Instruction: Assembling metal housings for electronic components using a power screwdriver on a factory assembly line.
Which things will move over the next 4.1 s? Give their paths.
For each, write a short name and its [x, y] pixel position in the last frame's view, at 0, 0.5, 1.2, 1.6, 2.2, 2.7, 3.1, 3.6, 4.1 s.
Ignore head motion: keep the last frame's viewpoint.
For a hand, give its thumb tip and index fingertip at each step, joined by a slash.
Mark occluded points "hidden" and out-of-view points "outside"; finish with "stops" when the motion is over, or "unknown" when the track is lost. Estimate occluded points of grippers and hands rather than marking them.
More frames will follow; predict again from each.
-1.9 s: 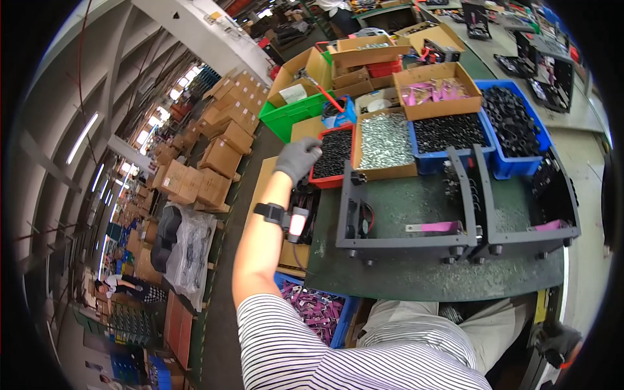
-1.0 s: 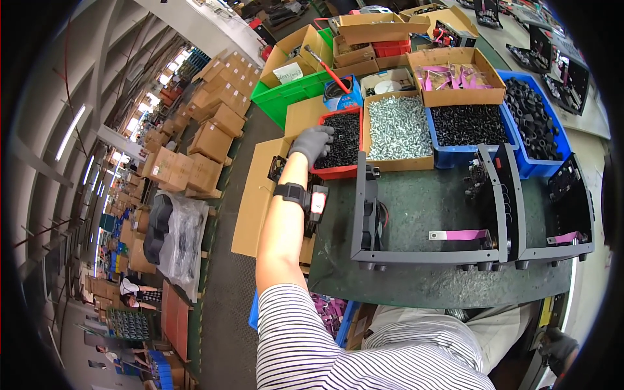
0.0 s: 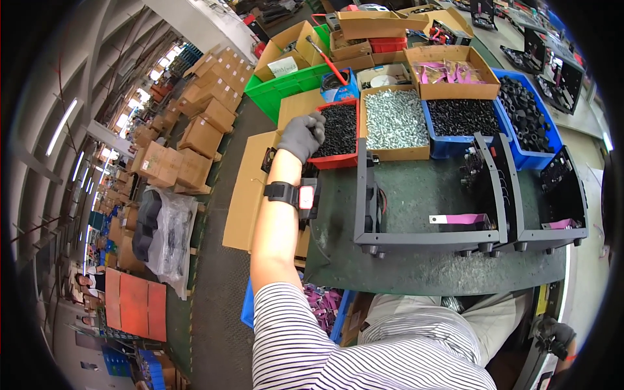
pneumatic screwdriver with orange hose: [548, 335] [549, 365] [528, 336] [526, 343] [541, 344] [569, 318] [569, 313] [569, 312] [534, 330]
dark gray metal housing: [546, 232] [546, 232] [546, 232] [546, 232] [546, 232] [553, 225] [540, 219] [540, 221] [534, 226]
small black screws: [318, 121] [379, 110] [522, 262] [538, 273] [547, 279] hidden hidden hidden hidden
left hand: [314, 117]/[320, 112] [363, 111]/[386, 102] [522, 259]/[525, 263] [543, 261]/[544, 268] [552, 273]/[549, 278] [583, 230]/[577, 220] [576, 221]/[558, 216] [576, 223]/[560, 213] [548, 276]/[548, 278]
right hand: [545, 333]/[544, 323] [543, 375]/[545, 356] [523, 357]/[520, 337] [512, 371]/[523, 334] [530, 374]/[536, 336] [562, 335]/[564, 313] [563, 331]/[564, 306] [561, 327]/[565, 299] [524, 349]/[532, 319]

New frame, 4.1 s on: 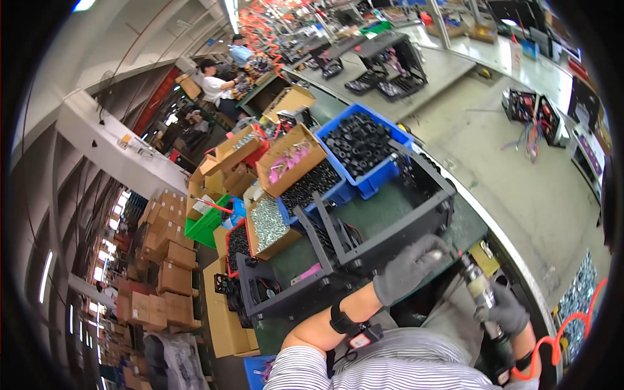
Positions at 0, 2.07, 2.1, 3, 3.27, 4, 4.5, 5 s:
pneumatic screwdriver with orange hose: [482, 295] [468, 320] [468, 320] [481, 305] [495, 277] [488, 268] [489, 266] [490, 262]
left hand: [437, 256]/[443, 255] [419, 253]/[431, 255] [420, 252]/[431, 256] [444, 276]/[444, 278] [438, 226]/[427, 214] [434, 220]/[425, 215] [433, 221]/[428, 219] [432, 225]/[430, 215]
right hand: [477, 320]/[476, 287] [460, 349]/[458, 311] [460, 349]/[457, 312] [473, 332]/[473, 296] [490, 297]/[487, 272] [485, 288]/[481, 266] [487, 284]/[479, 260] [491, 279]/[480, 260]

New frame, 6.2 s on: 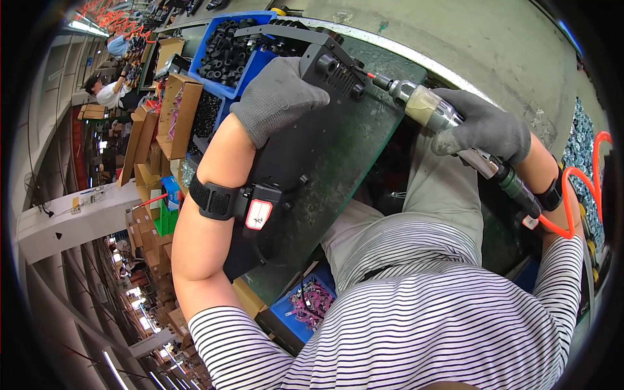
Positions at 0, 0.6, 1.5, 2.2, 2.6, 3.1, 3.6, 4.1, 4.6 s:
pneumatic screwdriver with orange hose: [444, 119] [434, 168] [439, 171] [431, 190] [419, 208] [425, 207] [424, 198] [435, 207] [454, 142]
small black screws: hidden hidden hidden hidden [345, 155] [350, 153] [355, 148] [365, 160] hidden
left hand: [324, 98]/[324, 85] [336, 93]/[318, 79] [337, 169]/[347, 160] [333, 172]/[344, 162] [330, 158]/[347, 156] [337, 150]/[356, 150] [343, 142]/[358, 147] [350, 157]/[367, 154] [307, 111]/[277, 77]
right hand: [436, 145]/[420, 116] [444, 202]/[431, 157] [446, 195]/[436, 154] [442, 222]/[425, 179] [430, 242]/[410, 198] [435, 238]/[413, 196] [437, 234]/[417, 191] [449, 246]/[425, 198] [456, 169]/[436, 132]

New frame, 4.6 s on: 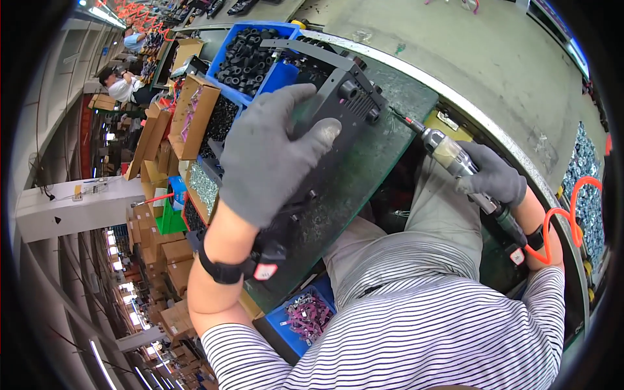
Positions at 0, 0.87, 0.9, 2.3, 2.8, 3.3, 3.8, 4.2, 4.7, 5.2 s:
pneumatic screwdriver with orange hose: [460, 166] [444, 153] [444, 153] [439, 202] [391, 253] [375, 269] [373, 273] [350, 274] [336, 272] [334, 269]
dark gray metal housing: [320, 141] [313, 139] [313, 140] [320, 124] stops
small black screws: hidden hidden hidden hidden [317, 210] [309, 222] [305, 231] [283, 224] hidden hidden
left hand: [327, 128]/[300, 91] [334, 134]/[327, 129] [334, 133]/[327, 128] [332, 209]/[348, 202] [297, 209]/[325, 209] [288, 215]/[317, 217] [288, 223]/[314, 220] [273, 225]/[303, 224] [224, 244]/[229, 242] [246, 211]/[242, 229]
right hand: [461, 191]/[444, 156] [442, 177]/[429, 143] [442, 177]/[429, 142] [437, 230]/[427, 193] [392, 295]/[382, 244] [373, 308]/[367, 252] [374, 311]/[366, 260] [348, 314]/[342, 261] [333, 306]/[330, 258] [329, 296]/[327, 252]

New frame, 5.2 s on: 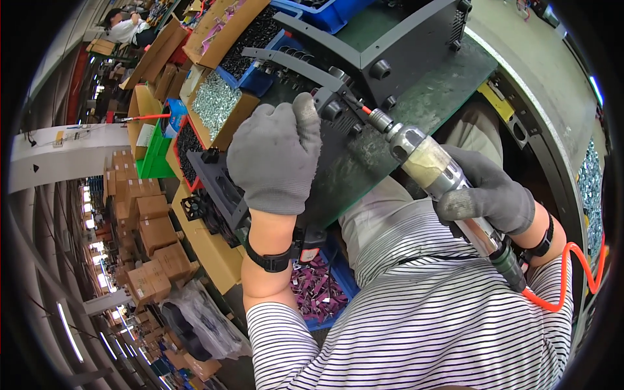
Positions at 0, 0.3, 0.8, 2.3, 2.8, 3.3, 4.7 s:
pneumatic screwdriver with orange hose: [441, 179] [442, 173] [461, 190] [445, 204] [450, 205] [444, 177] [441, 173]
left hand: [310, 97]/[289, 128] [307, 98]/[289, 122] [346, 159]/[361, 145] [345, 148]/[366, 147] [357, 148]/[370, 146] [316, 136]/[296, 121] [337, 134]/[320, 119]
right hand: [450, 206]/[415, 167] [446, 208]/[418, 166] [465, 234]/[441, 177] [452, 247]/[427, 195] [456, 247]/[430, 194] [448, 207]/[423, 168] [440, 199]/[420, 164]

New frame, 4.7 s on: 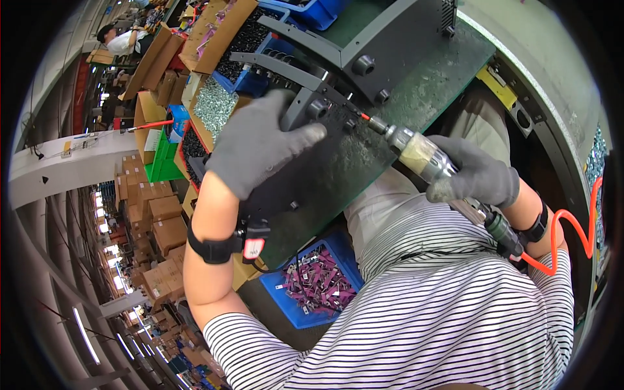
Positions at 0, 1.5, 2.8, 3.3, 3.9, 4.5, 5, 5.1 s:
pneumatic screwdriver with orange hose: [436, 168] [443, 197] [438, 172] [436, 169] [459, 173] [494, 167] [562, 167] [556, 155]
dark gray metal housing: [288, 164] [281, 159] [297, 168] [295, 166] [300, 167] stops
left hand: [325, 134]/[310, 119] [347, 144]/[372, 148] [318, 163]/[314, 155] [325, 162]/[314, 154] [168, 141]/[182, 143] [174, 154]/[167, 145] [196, 167]/[203, 151] [216, 180]/[195, 160]
right hand: [434, 195]/[415, 158] [445, 241]/[426, 193] [436, 196]/[420, 164] [431, 199]/[418, 161] [459, 195]/[442, 162] [494, 194]/[483, 161] [549, 153]/[547, 161] [543, 141]/[541, 152]

